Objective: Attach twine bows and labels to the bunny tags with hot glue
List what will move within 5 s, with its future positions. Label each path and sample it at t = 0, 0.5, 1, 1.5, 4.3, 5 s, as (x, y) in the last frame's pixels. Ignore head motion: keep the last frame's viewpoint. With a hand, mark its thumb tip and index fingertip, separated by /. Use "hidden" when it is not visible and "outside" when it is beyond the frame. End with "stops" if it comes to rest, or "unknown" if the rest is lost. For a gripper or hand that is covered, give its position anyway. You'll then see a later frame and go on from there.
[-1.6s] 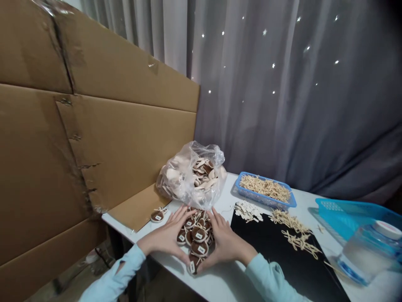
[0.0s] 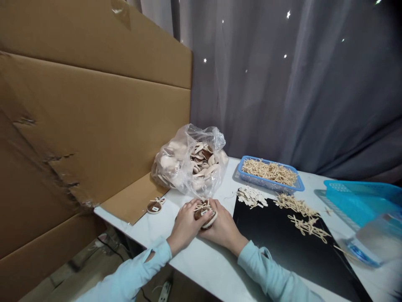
bunch of brown bunny tags with bows and labels: (204, 213) (223, 208) (311, 153) outside (374, 200) (374, 200)
left hand: (209, 211)/(205, 202) (230, 204)/(228, 199) (330, 145)/(315, 148) unknown
right hand: (200, 231)/(202, 204) (217, 223)/(220, 196) (299, 168)/(307, 139) outside unknown

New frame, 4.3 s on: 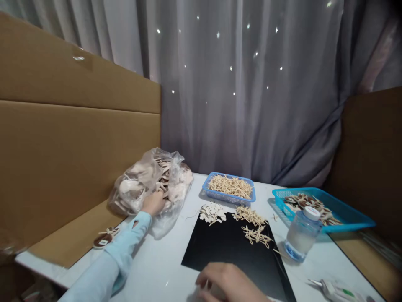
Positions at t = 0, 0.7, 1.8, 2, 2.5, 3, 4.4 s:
plain brown and cream bunny tag: hidden (226, 226) (232, 236) (231, 242) (231, 249) stops
left hand: (168, 198)/(166, 193) (226, 226)/(222, 218) (229, 238)/(236, 235) (230, 243)/(237, 241) (231, 253)/(239, 251) (230, 254)/(235, 250) (232, 249)/(233, 252)

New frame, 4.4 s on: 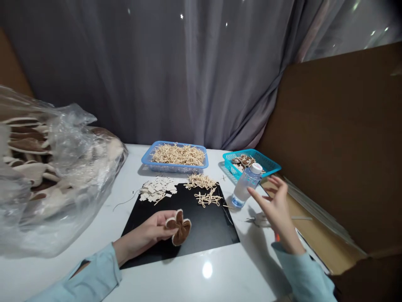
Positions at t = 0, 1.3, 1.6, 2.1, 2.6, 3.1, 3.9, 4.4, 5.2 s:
plain brown and cream bunny tag: (180, 228) (146, 212) (154, 231) (196, 218) (193, 227) (193, 227) (214, 238) (219, 241) (208, 235)
thin white thread: hidden hidden (184, 222) (184, 249) (187, 255) (202, 223) (196, 219) (195, 220) (189, 216)
left hand: (180, 229)/(183, 230) (142, 216)/(152, 208) (152, 234)/(160, 225) (198, 224)/(200, 218) (195, 229)/(199, 227) (193, 228)/(201, 221) (217, 241)/(216, 240) (221, 246)/(223, 241) (210, 238)/(209, 233)
right hand: (247, 189)/(265, 177) (178, 215)/(185, 201) (194, 236)/(194, 251) (201, 272)/(190, 294) (210, 254)/(200, 283) (210, 215)/(208, 229) (233, 247)/(230, 267) (232, 240)/(232, 260) (221, 221)/(220, 228)

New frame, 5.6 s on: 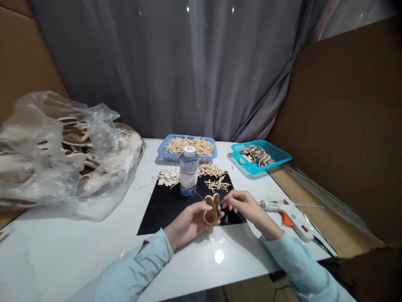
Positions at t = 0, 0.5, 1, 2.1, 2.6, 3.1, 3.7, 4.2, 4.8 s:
plain brown and cream bunny tag: (212, 209) (216, 216) (219, 219) (233, 234) (224, 215) (226, 222) (219, 211) (223, 222) (221, 212)
thin white thread: (200, 195) (200, 196) (201, 197) (207, 204) (205, 198) (204, 200) (194, 200) (204, 199) (198, 199)
left hand: (213, 209)/(218, 207) (218, 216)/(217, 219) (220, 219)/(219, 223) (235, 234)/(232, 237) (226, 216)/(228, 215) (228, 224)/(227, 225) (222, 212)/(221, 214) (225, 223)/(225, 224) (223, 213)/(223, 212)
right hand: (226, 201)/(224, 207) (211, 202)/(214, 205) (215, 200)/(220, 206) (225, 216)/(231, 221) (237, 222)/(230, 229) (224, 209)/(225, 214) (236, 212)/(226, 220) (222, 210)/(224, 216) (229, 212)/(230, 219)

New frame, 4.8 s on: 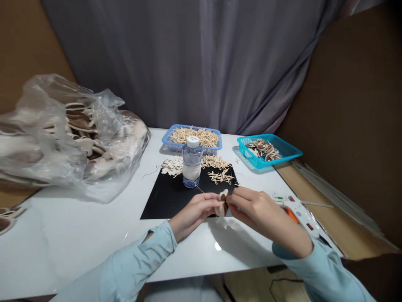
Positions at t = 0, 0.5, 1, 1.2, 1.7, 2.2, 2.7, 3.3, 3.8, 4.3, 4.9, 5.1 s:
plain brown and cream bunny tag: (222, 204) (223, 205) (221, 208) (218, 208) (200, 210) (188, 197) (184, 190) (183, 191) (179, 188) (182, 188) (183, 197) (185, 199)
left hand: (225, 204)/(225, 203) (224, 207)/(226, 204) (222, 207)/(225, 204) (220, 210)/(223, 209) (201, 212)/(207, 210) (190, 196)/(194, 195) (186, 187)/(191, 188) (186, 187)/(186, 191) (181, 188)/(183, 188) (183, 190)/(186, 189) (184, 194)/(190, 194) (186, 195)/(189, 195)
right hand: (231, 205)/(232, 211) (232, 197)/(232, 202) (222, 205)/(221, 199) (222, 209)/(222, 201) (195, 187)/(202, 202) (202, 158)/(196, 168) (197, 159)/(209, 177) (188, 172)/(195, 188) (189, 181)/(185, 187) (198, 171)/(192, 177) (194, 168)/(201, 184) (190, 172)/(199, 185)

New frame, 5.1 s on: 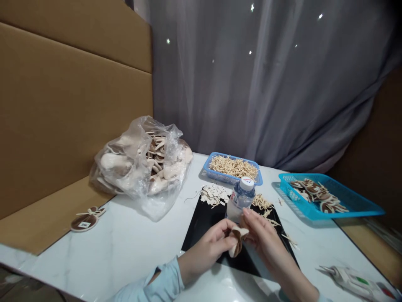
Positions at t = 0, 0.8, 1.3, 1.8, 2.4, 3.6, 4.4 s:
plain brown and cream bunny tag: (237, 242) (228, 226) (229, 235) (226, 231) (233, 234) (235, 253) (247, 250)
left hand: (239, 238)/(239, 237) (230, 223)/(235, 221) (228, 230)/(238, 226) (227, 226)/(234, 224) (233, 236)/(236, 234) (235, 259)/(239, 244) (244, 255)/(246, 243)
right hand: (243, 210)/(249, 227) (250, 224)/(249, 233) (252, 230)/(245, 221) (241, 236)/(236, 232) (261, 235)/(256, 227) (247, 240)/(243, 248) (257, 237)/(252, 235)

